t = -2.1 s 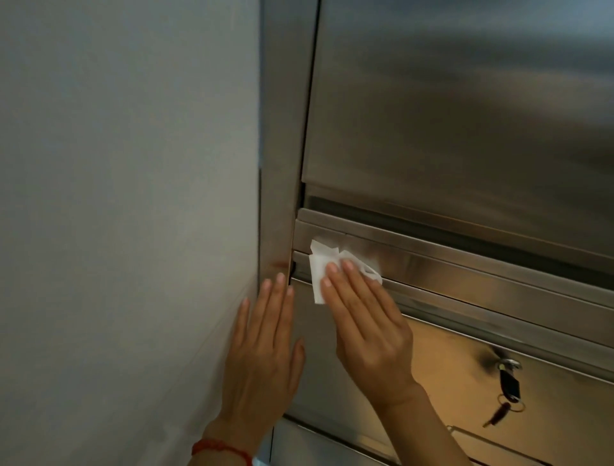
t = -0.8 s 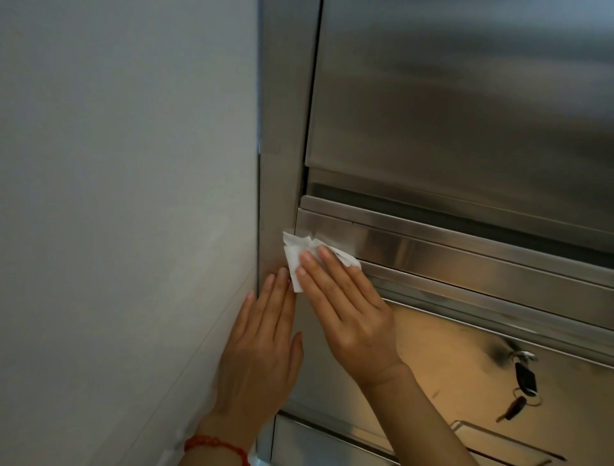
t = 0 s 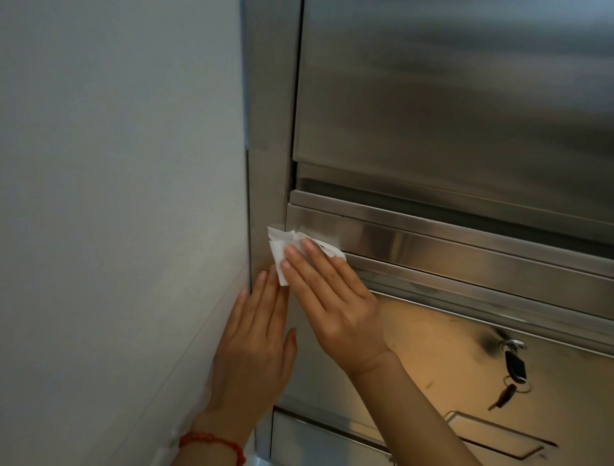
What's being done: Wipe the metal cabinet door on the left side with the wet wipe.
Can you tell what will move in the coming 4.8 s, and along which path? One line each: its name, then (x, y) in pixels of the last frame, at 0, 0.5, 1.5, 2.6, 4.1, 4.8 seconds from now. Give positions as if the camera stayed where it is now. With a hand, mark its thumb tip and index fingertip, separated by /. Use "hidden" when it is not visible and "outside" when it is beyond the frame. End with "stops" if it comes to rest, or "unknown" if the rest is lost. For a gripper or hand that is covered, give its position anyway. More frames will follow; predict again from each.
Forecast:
white wet wipe: (298, 253) (310, 256) (329, 262) (374, 274) (415, 283) (421, 285)
left hand: (292, 317)/(278, 284) (291, 316)/(277, 278) (290, 323)/(276, 280) (316, 325)/(308, 276) (328, 324)/(319, 273) (348, 327)/(340, 279)
right hand: (299, 277)/(289, 252) (316, 280)/(302, 255) (336, 285)/(321, 260) (380, 298)/(364, 270) (422, 306)/(403, 282) (434, 307)/(411, 283)

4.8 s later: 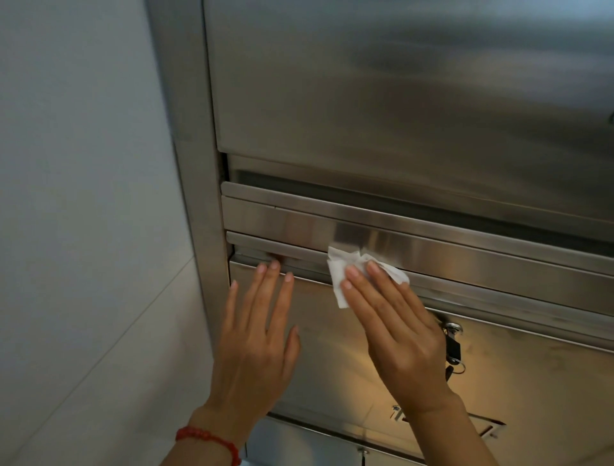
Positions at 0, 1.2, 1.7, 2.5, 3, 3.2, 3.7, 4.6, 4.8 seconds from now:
white wet wipe: (360, 273) (365, 274) (391, 281) (409, 287) (408, 287) (408, 287) (423, 289) (431, 292) (436, 292)
left hand: (293, 318)/(284, 271) (289, 319)/(284, 270) (298, 319)/(282, 271) (328, 333)/(320, 282) (327, 333)/(320, 282) (328, 334)/(322, 283) (336, 340)/(331, 287) (354, 342)/(347, 289) (355, 343)/(350, 289)
right hand: (372, 294)/(350, 272) (373, 298)/(354, 273) (406, 308)/(385, 281) (425, 311)/(405, 282) (430, 308)/(405, 281) (429, 308)/(406, 282) (438, 312)/(419, 284) (450, 314)/(430, 288) (453, 311)/(433, 286)

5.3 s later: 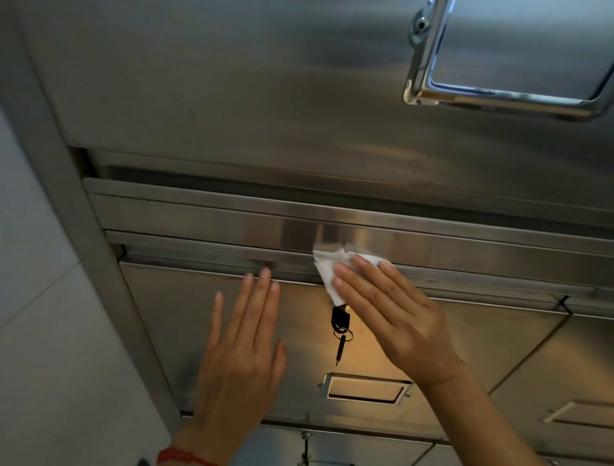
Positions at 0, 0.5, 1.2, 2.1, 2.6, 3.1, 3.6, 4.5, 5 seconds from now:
white wet wipe: (344, 271) (351, 271) (364, 272) (375, 273) (393, 275) (393, 273) (387, 274) (407, 278) (419, 277)
left hand: (280, 332)/(269, 278) (285, 331)/(270, 279) (283, 329)/(271, 279) (328, 327)/(317, 279) (331, 324)/(326, 279) (330, 323)/(326, 279) (328, 324)/(326, 280) (340, 327)/(334, 280) (374, 332)/(367, 283)
right hand: (360, 289)/(341, 265) (360, 288)/(345, 266) (368, 289)/(358, 268) (382, 294)/(372, 270) (396, 294)/(389, 271) (402, 292)/(387, 271) (394, 294)/(383, 273) (415, 298)/(403, 275) (427, 297)/(414, 273)

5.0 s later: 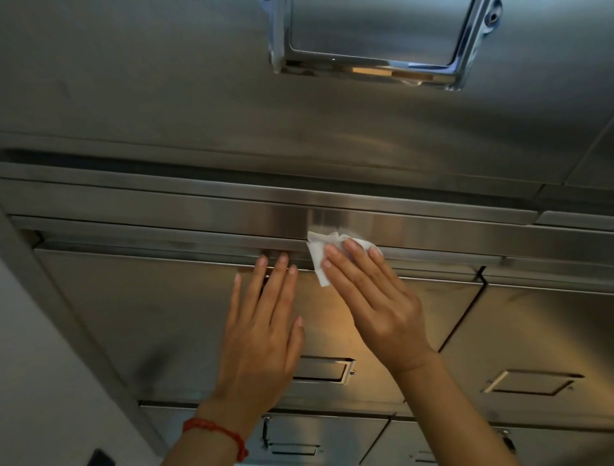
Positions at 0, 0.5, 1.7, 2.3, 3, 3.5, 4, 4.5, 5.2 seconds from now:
white wet wipe: (336, 254) (335, 254) (355, 253) (364, 250) (361, 253) (380, 256) (388, 257) (381, 258) (399, 258)
left hand: (296, 309)/(289, 262) (297, 307)/(290, 263) (294, 304)/(290, 263) (294, 305)/(289, 263) (297, 306)/(290, 263) (320, 309)/(305, 265) (348, 306)/(333, 263) stops
right hand: (344, 272)/(330, 250) (344, 273)/(329, 251) (364, 273)/(350, 250) (353, 274)/(354, 251) (360, 274)/(354, 252) (380, 275)/(376, 254) (388, 274)/(385, 254) (385, 276)/(378, 255) (399, 277)/(395, 256)

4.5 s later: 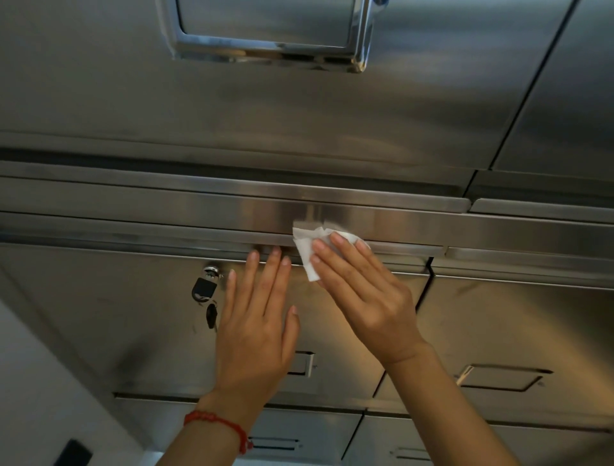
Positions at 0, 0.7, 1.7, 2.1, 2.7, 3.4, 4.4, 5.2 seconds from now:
white wet wipe: (323, 249) (342, 249) (368, 251) (372, 251) (384, 252) (393, 255) (410, 258) (438, 275)
left hand: (290, 300)/(282, 256) (290, 302)/(282, 258) (293, 307)/(285, 262) (293, 307)/(285, 263) (295, 307)/(283, 264) (341, 316)/(331, 267) (339, 314)/(333, 270) (364, 320)/(345, 273)
right hand: (329, 267)/(318, 245) (344, 269)/(335, 247) (367, 271)/(361, 248) (373, 270)/(367, 249) (385, 273)/(380, 250) (393, 275)/(388, 252) (404, 278)/(401, 257) (428, 304)/(433, 278)

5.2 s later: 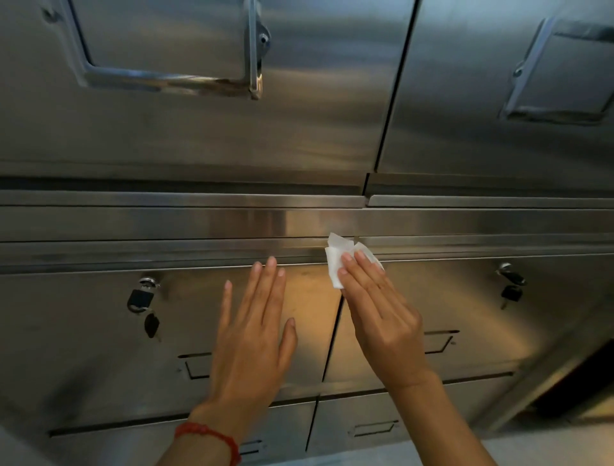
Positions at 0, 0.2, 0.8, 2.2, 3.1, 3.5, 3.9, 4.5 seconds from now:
white wet wipe: (348, 259) (361, 259) (410, 245) (381, 232) (380, 230) (381, 229) (386, 231) (387, 237)
left hand: (292, 305)/(276, 268) (300, 310)/(286, 271) (363, 306)/(337, 275) (343, 295)/(334, 256) stops
right hand: (343, 285)/(345, 262) (355, 285)/(358, 262) (406, 270)/(409, 249) (380, 252)/(368, 236) (384, 255)/(365, 233) (383, 254)/(364, 236) (387, 254)/(369, 237) (390, 259)/(367, 241)

